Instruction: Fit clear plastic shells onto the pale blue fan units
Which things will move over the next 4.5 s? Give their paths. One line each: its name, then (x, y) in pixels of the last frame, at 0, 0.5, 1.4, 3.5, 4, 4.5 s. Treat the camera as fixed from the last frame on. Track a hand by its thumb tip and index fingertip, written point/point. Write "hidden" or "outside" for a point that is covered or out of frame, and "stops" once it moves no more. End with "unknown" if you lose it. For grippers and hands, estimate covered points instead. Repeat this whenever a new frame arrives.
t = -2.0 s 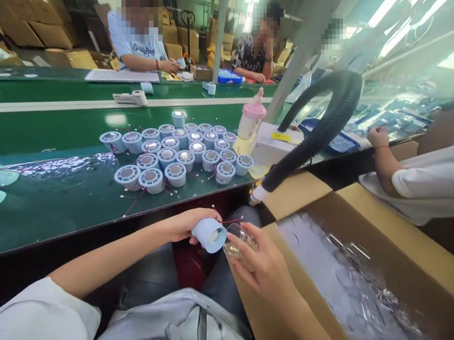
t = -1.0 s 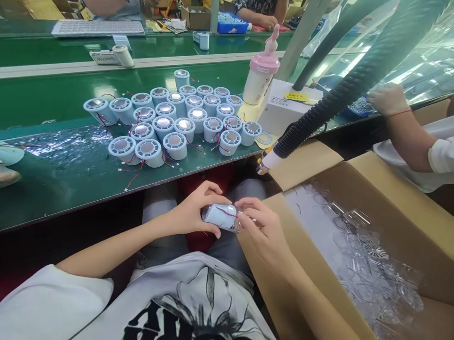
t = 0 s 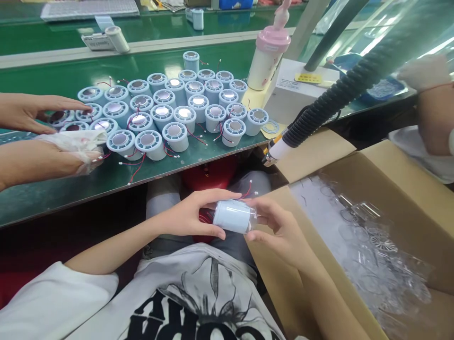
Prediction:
clear plastic shell: hidden hidden hidden (358, 198) (339, 196) (318, 193)
right hand: (245, 234)/(245, 206) (250, 213)/(245, 207) (262, 212)/(238, 205) (365, 183)/(366, 187) unknown

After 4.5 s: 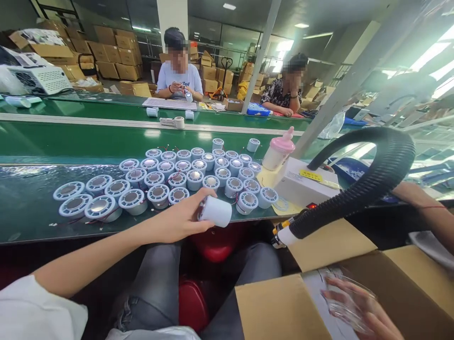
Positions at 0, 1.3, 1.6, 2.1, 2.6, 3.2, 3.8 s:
pale blue fan unit: (215, 211) (229, 286) (231, 278) (236, 292) (237, 293) (236, 298) (271, 255)
clear plastic shell: (344, 300) (237, 289) (238, 282) (243, 296) (242, 296) (241, 300) (273, 258)
left hand: (214, 225)/(217, 201) (226, 319)/(244, 275) (231, 298)/(240, 260) (224, 327)/(250, 270) (222, 325)/(249, 271) (221, 326)/(249, 273) (267, 262)/(278, 237)
right hand: (358, 296)/(333, 282) (247, 285)/(259, 307) (241, 310)/(242, 286) (250, 324)/(252, 286) (255, 300)/(252, 281) (258, 281)/(248, 293) (285, 255)/(269, 256)

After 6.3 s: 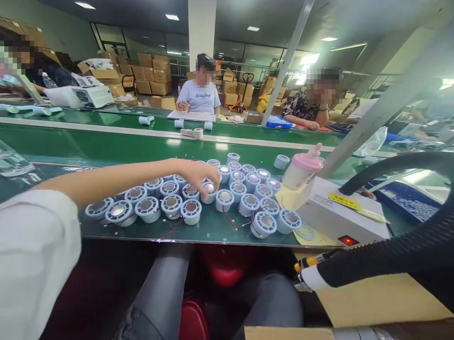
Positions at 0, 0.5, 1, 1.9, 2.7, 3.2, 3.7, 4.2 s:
pale blue fan unit: (191, 212) (218, 232) (238, 299) (247, 323) (249, 332) outside (251, 332) outside
clear plastic shell: hidden outside (260, 322) (256, 332) (256, 339) outside (255, 336) outside
left hand: (207, 199)/(215, 192) (227, 211)/(227, 224) (249, 314)/(254, 291) outside/(266, 299) outside/(265, 307) outside/(267, 315) outside/(264, 310) outside/(264, 295)

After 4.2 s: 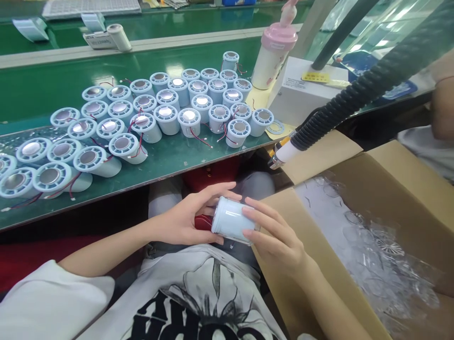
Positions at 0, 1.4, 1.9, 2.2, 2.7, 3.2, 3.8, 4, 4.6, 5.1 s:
pale blue fan unit: (189, 122) (189, 122) (189, 122) (183, 125) (211, 215) (225, 209) (225, 212) (226, 214) (227, 217) (229, 220)
clear plastic shell: hidden hidden hidden hidden (242, 196) (233, 209) (232, 214) (234, 215) (233, 218) (234, 221)
right hand: (251, 232)/(242, 234) (352, 194)/(357, 191) unknown

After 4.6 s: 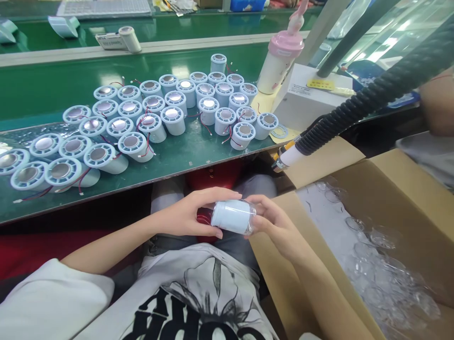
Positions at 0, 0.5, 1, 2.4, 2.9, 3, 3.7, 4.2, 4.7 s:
pale blue fan unit: (243, 135) (243, 135) (243, 135) (243, 135) (239, 132) (240, 131) (215, 179) (210, 220) (215, 215)
clear plastic shell: hidden hidden hidden hidden hidden hidden (289, 221) (236, 206) (236, 201)
right hand: (249, 214)/(243, 204) (252, 199)/(240, 216) (259, 196)/(230, 217) unknown

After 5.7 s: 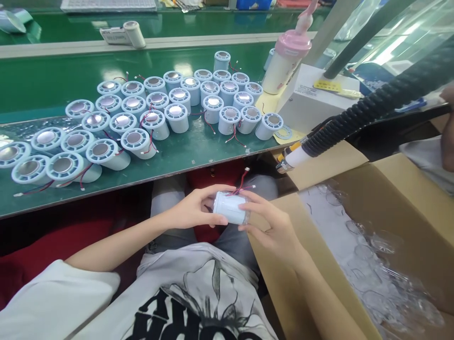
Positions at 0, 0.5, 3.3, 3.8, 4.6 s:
pale blue fan unit: (228, 120) (228, 120) (228, 120) (226, 120) (215, 210)
left hand: (228, 223)/(235, 190) (223, 239)/(243, 194) unknown
right hand: (242, 223)/(238, 207) (244, 233)/(245, 205) unknown

